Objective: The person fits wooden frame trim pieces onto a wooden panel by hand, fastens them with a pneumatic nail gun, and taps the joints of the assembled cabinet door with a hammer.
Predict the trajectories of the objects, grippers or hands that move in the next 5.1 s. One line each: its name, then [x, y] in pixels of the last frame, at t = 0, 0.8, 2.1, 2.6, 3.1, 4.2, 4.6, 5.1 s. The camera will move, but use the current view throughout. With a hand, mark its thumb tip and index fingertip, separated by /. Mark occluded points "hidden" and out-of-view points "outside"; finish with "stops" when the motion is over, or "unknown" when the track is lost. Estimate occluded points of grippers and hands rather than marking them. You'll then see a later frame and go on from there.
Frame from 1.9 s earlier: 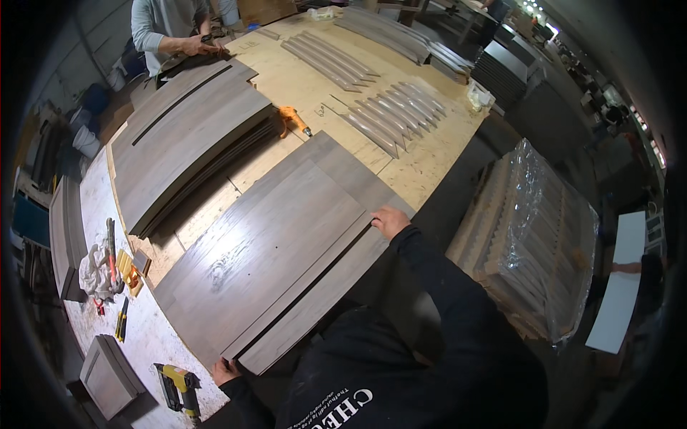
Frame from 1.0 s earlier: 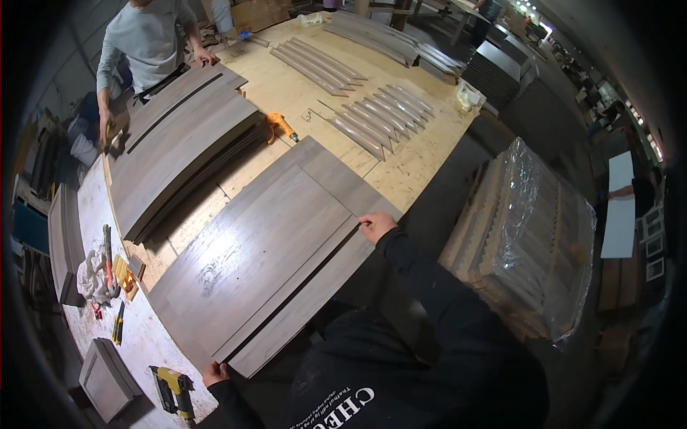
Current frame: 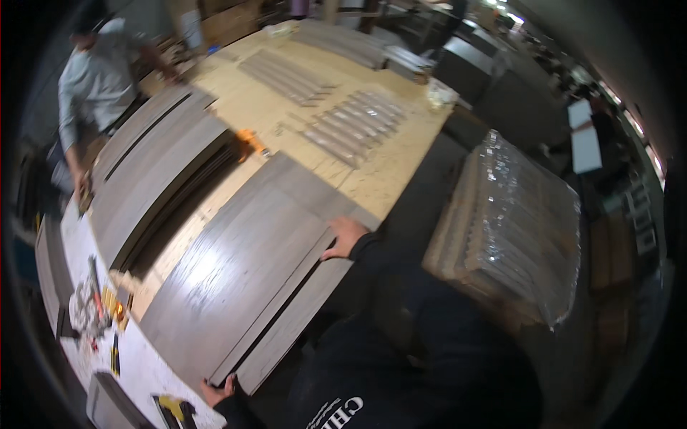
yellow pneumatic nail gun: [175, 411] [175, 411] [175, 411] [175, 411] [175, 411] [185, 414] [207, 409] [198, 406]
left hand: [227, 374]/[208, 373] [212, 348]/[210, 352] [291, 322]/[271, 303] [293, 316]/[277, 300] [260, 370]/[252, 383] [204, 420]/[188, 412] [233, 421]/[223, 412] [222, 408]/[198, 403]
right hand: [325, 258]/[331, 222] [321, 236]/[323, 234] [225, 261]/[222, 251] [209, 272]/[209, 267] [181, 311]/[182, 307] [225, 309]/[214, 294] [200, 331]/[186, 316] [266, 352]/[247, 342]

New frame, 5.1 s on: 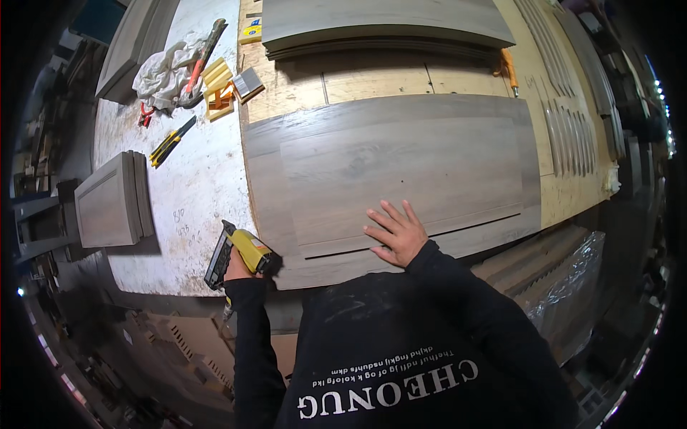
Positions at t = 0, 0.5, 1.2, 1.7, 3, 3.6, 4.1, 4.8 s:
yellow pneumatic nail gun: [243, 254] [245, 260] [299, 276] [300, 276] [265, 217] [254, 171] [255, 162] [273, 278]
left hand: [260, 263]/[236, 243] [259, 270]/[238, 247] [297, 291]/[290, 281] [298, 293]/[291, 281] [267, 232]/[261, 224] [256, 189]/[255, 175] [257, 177]/[255, 164] [275, 294]/[272, 270]
right hand: [377, 248]/[369, 227] [370, 243]/[362, 219] [351, 251]/[337, 224] [352, 250]/[338, 224] [348, 254]/[332, 226] [344, 250]/[337, 210] [344, 248]/[336, 210] [350, 241]/[344, 209]

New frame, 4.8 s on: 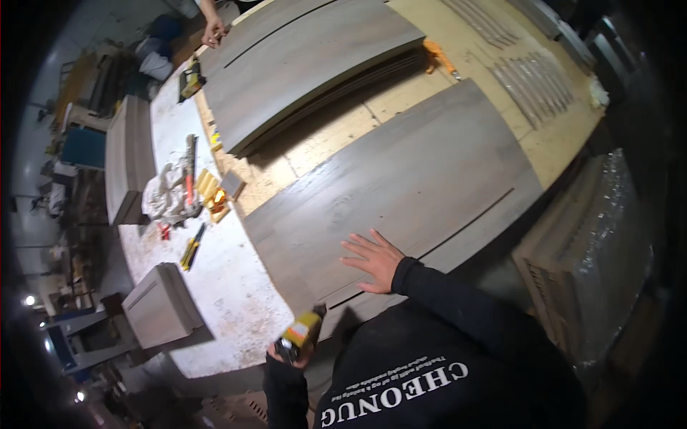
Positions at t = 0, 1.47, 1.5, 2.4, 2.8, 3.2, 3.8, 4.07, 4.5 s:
yellow pneumatic nail gun: [301, 334] [370, 295] [370, 296] [410, 262] [420, 261] [471, 212] [478, 207] [474, 189] [466, 171]
left hand: [312, 346]/[304, 327] [382, 307]/[373, 295] [382, 308]/[373, 296] [423, 279]/[410, 265] [431, 272]/[418, 266] [479, 228]/[466, 213] [487, 219]/[477, 207] [486, 204]/[472, 196] [478, 189]/[464, 168]
right hand: [365, 282]/[349, 257] [501, 186]/[502, 188] [501, 186]/[501, 188] [494, 188]/[496, 192] stops

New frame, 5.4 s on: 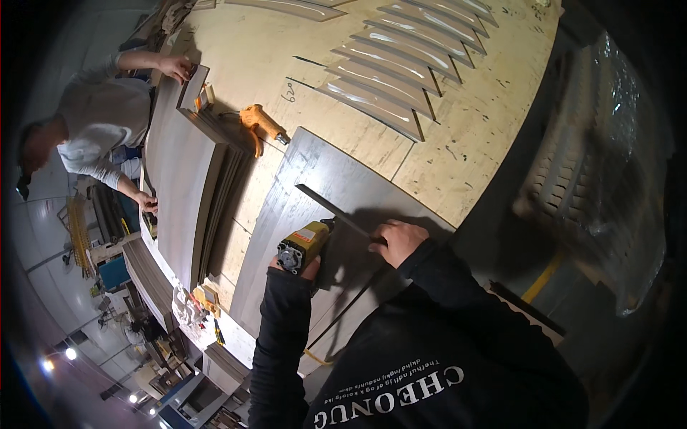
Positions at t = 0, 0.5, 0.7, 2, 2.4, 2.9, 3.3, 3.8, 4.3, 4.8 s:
yellow pneumatic nail gun: [305, 245] [273, 227] [279, 228] [267, 229] [266, 237] [254, 284] [260, 281] [261, 336] [252, 330] [248, 313]
left hand: [318, 259]/[310, 244] [285, 234]/[280, 222] [291, 237]/[286, 227] [279, 234]/[276, 228] [277, 241]/[274, 234] [265, 286]/[262, 285] [270, 282]/[266, 281] [271, 337]/[268, 337] [262, 335]/[257, 328] [258, 316]/[258, 308]
right hand: [374, 245]/[380, 236] [376, 246]/[381, 238] [377, 246]/[382, 238] [376, 246]/[382, 236] [379, 246]/[385, 235] [387, 243]/[394, 231] [390, 238]/[397, 227] [353, 244]/[339, 217] [273, 274]/[274, 268] [268, 272]/[271, 269]

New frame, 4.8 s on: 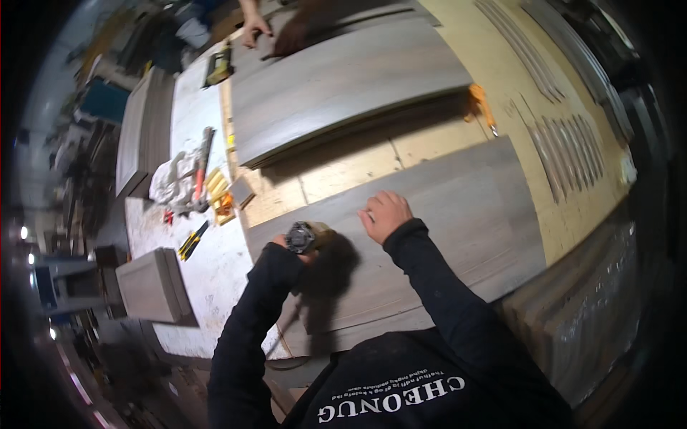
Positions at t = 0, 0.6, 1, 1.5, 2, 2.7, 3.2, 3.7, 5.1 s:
yellow pneumatic nail gun: [307, 239] [247, 299] stops
grey wooden cabinet door panel: [403, 257] [392, 237] [400, 218] [387, 224] [367, 259] [365, 257] [395, 237] [417, 218] [411, 238]
left hand: [320, 251]/[318, 241] [259, 285]/[255, 284] [331, 246]/[309, 252] [275, 286]/[274, 282] [257, 298]/[273, 290] [262, 290]/[274, 290] [258, 273]/[261, 277] [243, 230]/[246, 235] [227, 276]/[231, 275]
right hand: [369, 214]/[376, 213] [429, 191]/[435, 185] [472, 171]/[480, 169] [522, 157]/[521, 150] [504, 130]/[499, 124] [516, 134]/[508, 132] [559, 196]/[548, 193] [543, 196]/[534, 200] [546, 225]/[543, 214]

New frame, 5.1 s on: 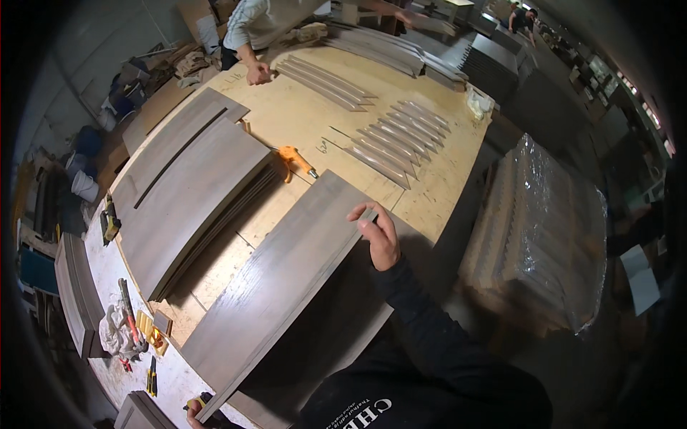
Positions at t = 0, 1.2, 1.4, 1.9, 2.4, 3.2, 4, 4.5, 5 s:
red-handled claw hammer: [130, 315] [130, 315] [130, 315] [130, 315] [130, 315] [136, 317] [116, 421] hidden hidden
grey wooden cabinet door panel: [290, 300] [285, 296] [286, 301] [327, 221] [245, 239] [259, 306] [170, 372] [195, 388] [199, 396]
left hand: [184, 399]/[187, 397] [173, 401]/[175, 396] [172, 401]/[174, 395] [262, 366]/[242, 357] [166, 348]/[165, 345] [148, 326]/[150, 333] [101, 404]/[105, 400] unknown
right hand: [366, 220]/[358, 214] [362, 220]/[358, 206] [358, 235]/[363, 220] [452, 80]/[448, 51] [299, 70]/outside [298, 237]/[429, 71] [168, 294]/[98, 207] [261, 280]/[181, 232] [253, 277]/[195, 252]

